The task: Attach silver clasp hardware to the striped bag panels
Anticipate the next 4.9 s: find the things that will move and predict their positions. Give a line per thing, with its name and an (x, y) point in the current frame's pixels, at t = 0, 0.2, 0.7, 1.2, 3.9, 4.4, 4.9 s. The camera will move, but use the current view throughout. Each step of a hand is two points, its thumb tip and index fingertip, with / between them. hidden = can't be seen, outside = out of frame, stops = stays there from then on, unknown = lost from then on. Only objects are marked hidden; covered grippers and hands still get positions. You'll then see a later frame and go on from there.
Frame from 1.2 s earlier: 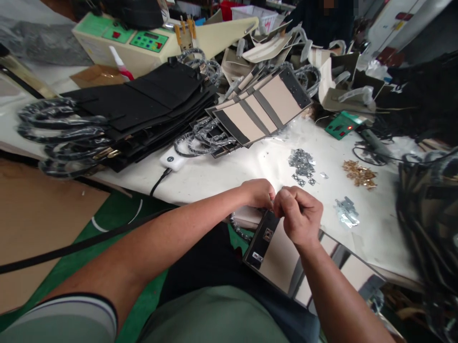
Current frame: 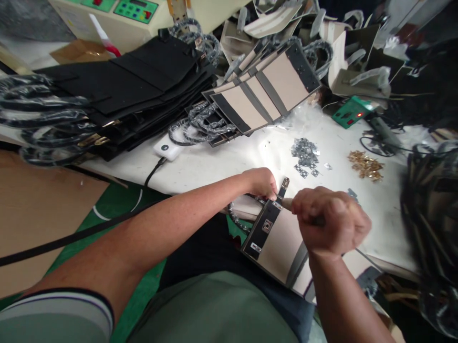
beige striped bag panel: (304, 255) (304, 258) (305, 259) (311, 261) (449, 208) hidden hidden
tape-wrapped hand tool: (301, 211) (290, 205) (303, 211) (291, 200) (304, 167) stops
left hand: (274, 201)/(274, 201) (273, 201)/(273, 201) (273, 200)/(275, 199) (272, 197)/(266, 197) unknown
right hand: (313, 199)/(303, 220) (308, 198)/(300, 221) (331, 202)/(319, 221) (292, 189)/(292, 206) outside (442, 203)/outside (430, 189)/(449, 183)

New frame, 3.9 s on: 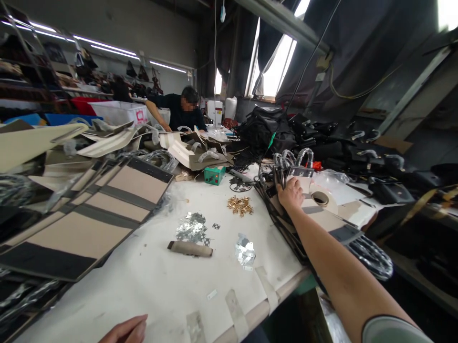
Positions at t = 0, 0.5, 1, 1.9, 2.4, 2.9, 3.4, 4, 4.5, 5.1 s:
beige striped bag panel: (97, 215) (97, 215) (97, 215) (94, 213) outside hidden hidden hidden outside outside
right hand: (279, 185)/(295, 179) (281, 213)/(294, 197) (263, 217)/(269, 205) (112, 229)/(121, 227) outside unknown

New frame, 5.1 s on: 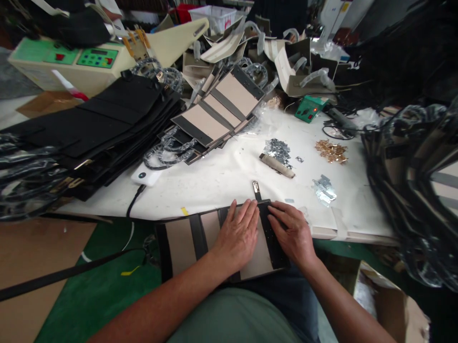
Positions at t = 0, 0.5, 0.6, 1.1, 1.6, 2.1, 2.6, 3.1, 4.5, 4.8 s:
square silver clasp washer: hidden hidden hidden hidden hidden hidden hidden hidden (277, 221) (271, 230)
left hand: (258, 230)/(259, 209) (260, 232)/(260, 209) (260, 231)/(260, 209) (258, 232)/(261, 210) (258, 233)/(261, 210) (259, 232)/(260, 208) (260, 214)/(262, 210) (259, 213)/(263, 209) (263, 211)/(264, 208) (263, 211)/(264, 209)
right hand: (271, 215)/(267, 209) (272, 217)/(266, 209) (272, 217)/(265, 209) (283, 207)/(278, 200) (286, 204)/(284, 206) (264, 210)/(261, 212) (265, 209)/(264, 213) (270, 211)/(265, 211) (279, 223)/(275, 217) (273, 230)/(270, 228)

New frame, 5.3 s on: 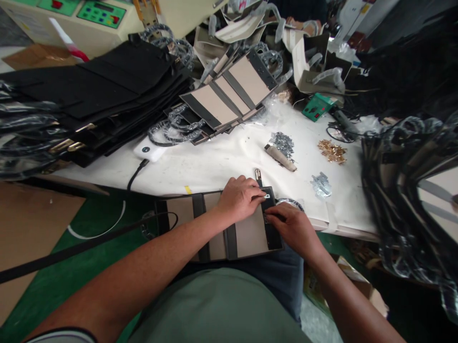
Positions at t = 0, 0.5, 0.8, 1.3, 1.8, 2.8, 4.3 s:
tape-wrapped hand tool: (281, 158) (281, 158) (277, 154) (300, 170) (291, 187) (282, 182) (279, 191)
left hand: (263, 199)/(264, 196) (263, 198)/(264, 197) (262, 196)/(263, 196) (262, 195)/(263, 196) (262, 196)/(264, 197) (263, 197)/(264, 196) (259, 198)/(255, 193)
right hand: (269, 215)/(264, 215) (294, 181)/(293, 175) (269, 154)/(272, 150) (317, 160)/(315, 156) (314, 165)/(312, 180) (294, 156)/(298, 170) (282, 173)/(288, 195)

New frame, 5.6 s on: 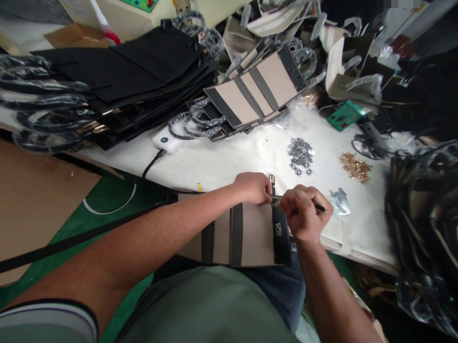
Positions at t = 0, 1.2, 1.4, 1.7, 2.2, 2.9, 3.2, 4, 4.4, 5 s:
beige striped bag panel: (225, 232) (227, 229) (228, 230) (224, 225) (225, 225) stops
tape-wrapped hand tool: (295, 203) (296, 297) (291, 295) (283, 288) (282, 286) (284, 285) (284, 285) (284, 284) (283, 285) (290, 291)
square silver clasp washer: (278, 229) (276, 227) (276, 228) (271, 224) stops
left hand: (270, 202)/(270, 198) (269, 199)/(266, 197) (275, 222)/(275, 215) (261, 273)/(276, 239) (264, 268)/(276, 236) (265, 269)/(278, 234) (265, 269)/(277, 234) (264, 269)/(277, 234) (264, 270)/(277, 234) (261, 267)/(277, 233)
right hand: (304, 193)/(307, 216) (289, 254)/(282, 258) (290, 250)/(286, 263) (285, 248)/(281, 260) (288, 247)/(283, 256) (288, 246)/(284, 258) (288, 246)/(285, 257) (288, 246)/(284, 259) (288, 247)/(284, 258) (298, 254)/(291, 263)

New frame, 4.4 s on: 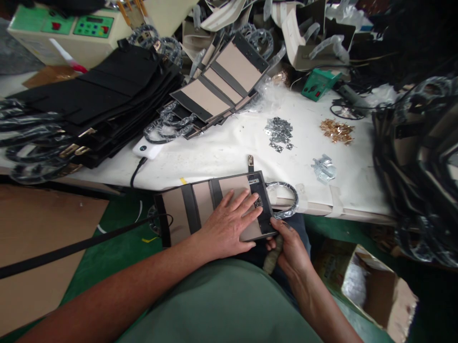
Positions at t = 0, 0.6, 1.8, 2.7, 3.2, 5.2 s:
beige striped bag panel: (214, 210) (214, 211) (211, 212) (210, 218) (211, 215) hidden
tape-wrapped hand tool: (273, 253) (280, 258) (272, 193) (264, 197) (261, 200) hidden
right hand: (273, 219)/(272, 231) (282, 223)/(280, 234) (270, 176)/(276, 194) (264, 180)/(272, 199) (248, 189)/(257, 205) unknown

